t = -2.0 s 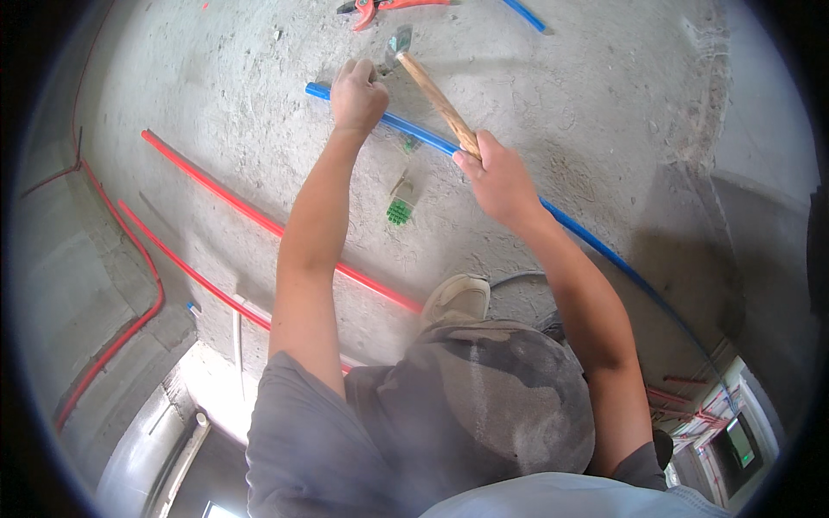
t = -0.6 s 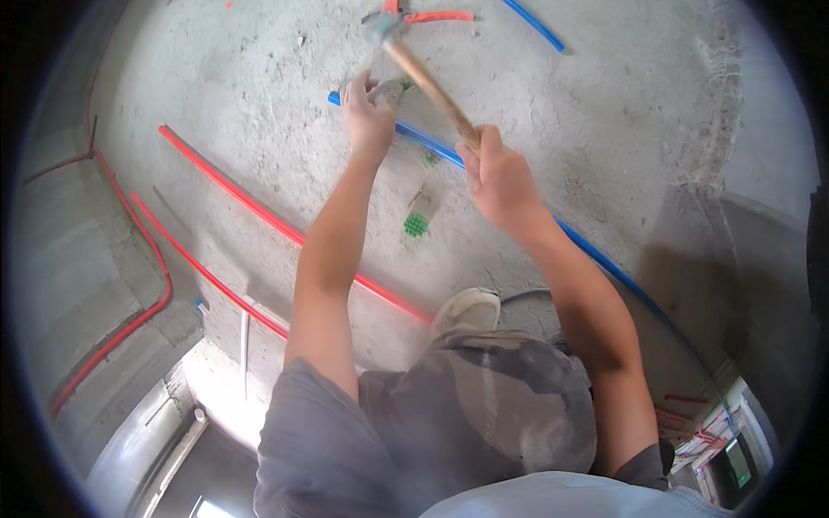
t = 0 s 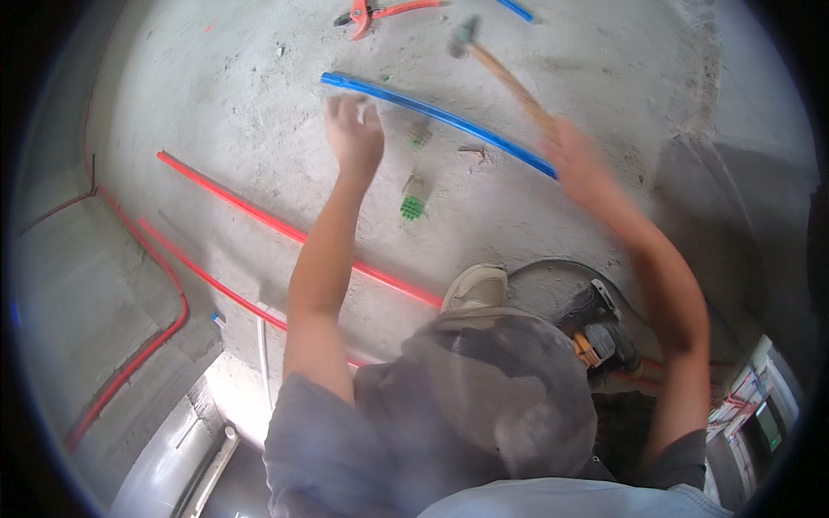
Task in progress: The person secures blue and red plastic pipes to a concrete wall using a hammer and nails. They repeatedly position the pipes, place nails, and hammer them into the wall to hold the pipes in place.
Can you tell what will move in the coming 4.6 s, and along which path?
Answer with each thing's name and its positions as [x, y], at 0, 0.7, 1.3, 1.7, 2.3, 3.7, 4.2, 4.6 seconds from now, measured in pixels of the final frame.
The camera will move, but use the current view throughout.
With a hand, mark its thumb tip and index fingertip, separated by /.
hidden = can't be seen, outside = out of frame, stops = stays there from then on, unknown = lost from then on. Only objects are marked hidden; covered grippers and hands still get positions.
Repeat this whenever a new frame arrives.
wooden-handled hammer: [505, 76] [651, 305] [656, 333] [665, 320] [665, 319] [684, 294] [691, 294] [699, 299]
long blue plastic pipe: [544, 168] [544, 168] [544, 168] [544, 168] [651, 237] [672, 262] stops
nail with metal pipe clip: [361, 110] [591, 177] [718, 255] [686, 256] [679, 254] [686, 259] stops
left hand: [373, 109]/[368, 100] [480, 151]/[501, 135] [716, 262]/[719, 256] [686, 261]/[683, 252] [679, 259]/[678, 250] [684, 269]/[697, 235] [680, 273]/[700, 239] [678, 272]/[701, 243]
right hand: [539, 145]/[548, 131] [658, 358]/[661, 347] [641, 371]/[635, 370] [649, 351]/[644, 352] [648, 350]/[643, 350] [665, 332]/[665, 329] [667, 330]/[668, 326] [674, 338]/[673, 333]

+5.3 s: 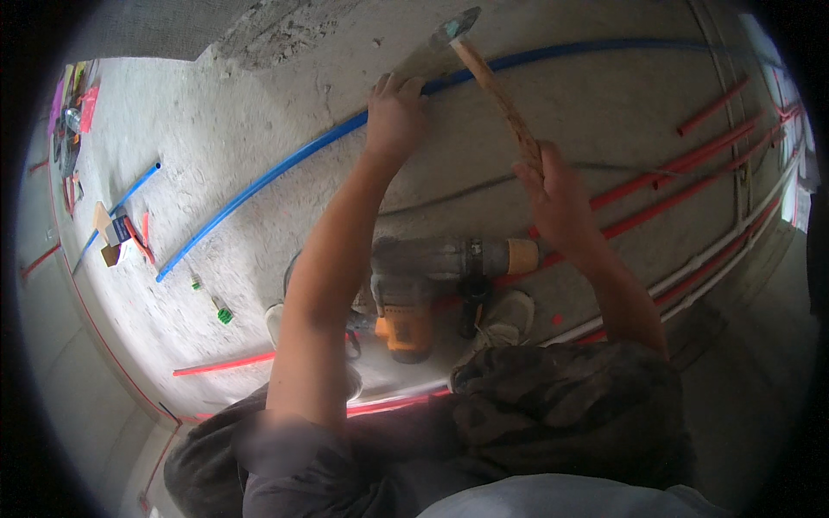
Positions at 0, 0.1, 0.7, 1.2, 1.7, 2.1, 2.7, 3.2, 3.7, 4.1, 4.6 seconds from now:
wooden-handled hammer: [495, 88] [499, 74] [494, 82] [502, 92] [500, 115] [309, 248] [193, 260] [200, 242] [203, 265] [205, 264] [178, 268]
long blue plastic pipe: [440, 84] [440, 85] [444, 83] [445, 83] [408, 103] [408, 103] [408, 103] [408, 103] [379, 121] stops
nail with metal pipe clip: hidden hidden hidden hidden hidden hidden [183, 294] [173, 272] stops
left hand: [423, 96]/[420, 77] [423, 99]/[421, 80] [424, 97]/[423, 79] [423, 99]/[424, 78] [174, 282]/[175, 275] [226, 294]/[218, 295] [185, 294]/[180, 288] [171, 272]/[169, 270] [170, 271]/[167, 270] [170, 274]/[166, 271] [179, 275]/[176, 273]
right hand: [521, 166]/[530, 154] [518, 163]/[527, 153] [521, 162]/[531, 150] [523, 162]/[534, 145] [543, 194]/[555, 180] [350, 267]/[352, 242] [216, 278]/[227, 270] [219, 261]/[231, 259] [223, 276]/[227, 265] [226, 278]/[231, 266] [198, 282]/[205, 269]

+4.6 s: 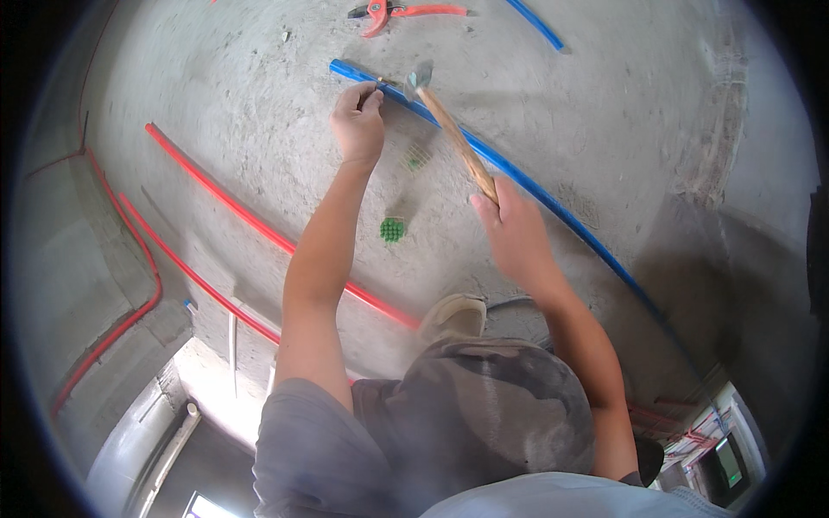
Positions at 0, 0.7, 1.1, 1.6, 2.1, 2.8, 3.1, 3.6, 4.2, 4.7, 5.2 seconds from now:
wooden-handled hammer: [452, 131] [449, 105] [440, 98] [427, 99] [422, 103] [415, 107] [452, 120] [622, 353] [611, 390] [598, 387] [601, 399]
long blue plastic pipe: [622, 272] [622, 272] [622, 272] [622, 272] [622, 272] [622, 272] [622, 272] [645, 295] stops
left hand: [376, 93]/[375, 87] [380, 94]/[378, 94] [379, 95]/[377, 94] [382, 94]/[380, 93] [383, 93]/[381, 92] [373, 93]/[373, 91] [377, 93]/[368, 89] [534, 198]/[561, 183] [548, 198]/[552, 189] [560, 209]/[558, 201] [555, 204]/[546, 195]
right hand: [478, 200]/[494, 200] [473, 170]/[489, 171] [467, 166]/[484, 167] [462, 162]/[481, 157] [453, 171]/[470, 166] [442, 171]/[452, 164] [468, 190]/[474, 180] [610, 397]/[615, 393] [586, 418]/[586, 414] [574, 419]/[576, 413] [579, 436]/[579, 428]

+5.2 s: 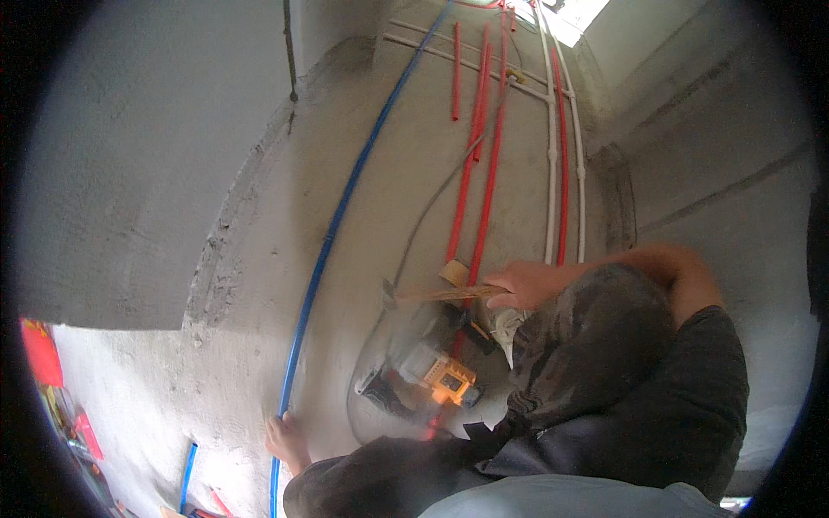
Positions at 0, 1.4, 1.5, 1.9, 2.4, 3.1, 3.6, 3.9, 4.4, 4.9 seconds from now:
wooden-handled hammer: [438, 295] [411, 320] [419, 318] [411, 315] [409, 317] [410, 314] [420, 304] [411, 312] [487, 226] [511, 217]
long blue plastic pipe: [332, 234] [338, 229] [345, 228] [335, 231] [336, 230] [328, 231] [335, 229] [325, 232] [325, 234] [309, 254]
left hand: [286, 415]/[283, 425] [284, 450]/[275, 447] [287, 452]/[277, 449] [291, 436]/[277, 426] [290, 453]/[270, 443] [280, 455]/[269, 450] [286, 459]/[272, 452] [283, 433]/[273, 429] [295, 366]/[289, 356] [298, 342]/[289, 333]
right hand: [492, 307]/[491, 292] [464, 332]/[467, 317] [473, 331]/[473, 316] [463, 326]/[467, 313] [462, 327]/[465, 315] [462, 328]/[463, 314] [468, 322]/[471, 306] [459, 325]/[460, 313] [518, 254]/[525, 243] [534, 247]/[542, 240]

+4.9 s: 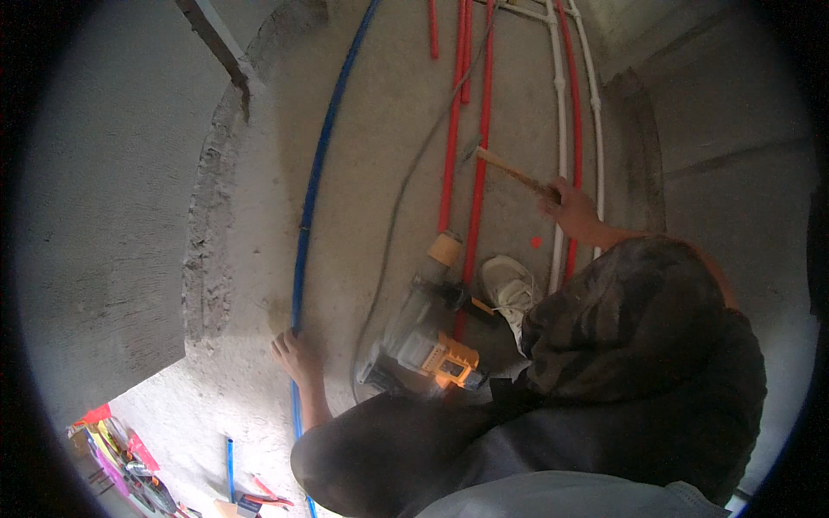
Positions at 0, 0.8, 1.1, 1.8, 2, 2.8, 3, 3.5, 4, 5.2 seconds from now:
long blue plastic pipe: [306, 228] [323, 234] [319, 231] [319, 231] [319, 231] [295, 144] [311, 121] [355, 57] [397, 25] outside
left hand: [300, 335]/[289, 328] [310, 364]/[300, 356] [330, 476]/[317, 469] [216, 142]/[215, 153] outside/[299, 14] [378, 11]/[364, 14] outside outside outside outside
right hand: [541, 203]/[551, 194] [558, 221]/[563, 202] [646, 348]/[643, 330] [694, 161]/[687, 176] [716, 142]/[713, 156] [602, 11]/[602, 18] [624, 11]/[625, 16] outside outside outside

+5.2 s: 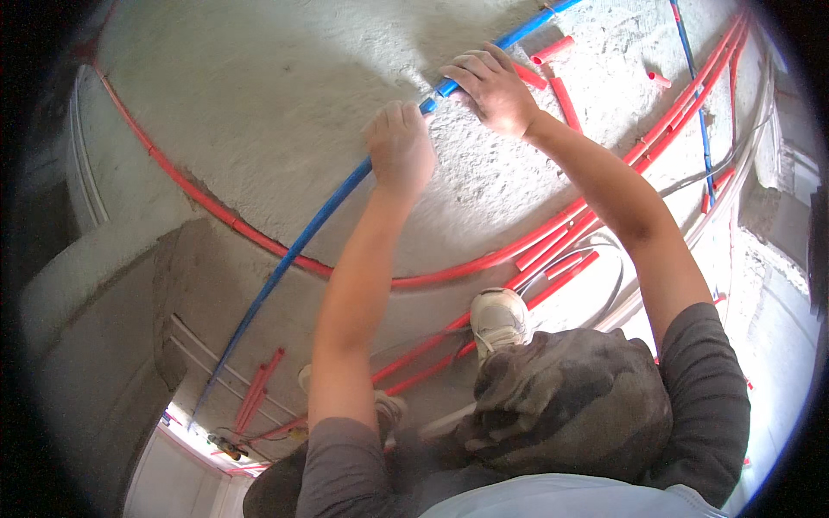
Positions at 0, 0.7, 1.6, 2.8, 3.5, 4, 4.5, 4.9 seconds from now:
long blue plastic pipe: [242, 326] [246, 294] [206, 357] [213, 356] [241, 310] stops
left hand: [424, 118]/[415, 119] [431, 115]/[426, 111] [375, 193]/[359, 190] [354, 216]/[342, 205] [368, 400]/[370, 391] outside outside outside
right hand: [460, 95]/[447, 69] [461, 98]/[448, 77] [475, 104]/[463, 78] [483, 94]/[474, 68] [518, 297]/[507, 271] outside unknown

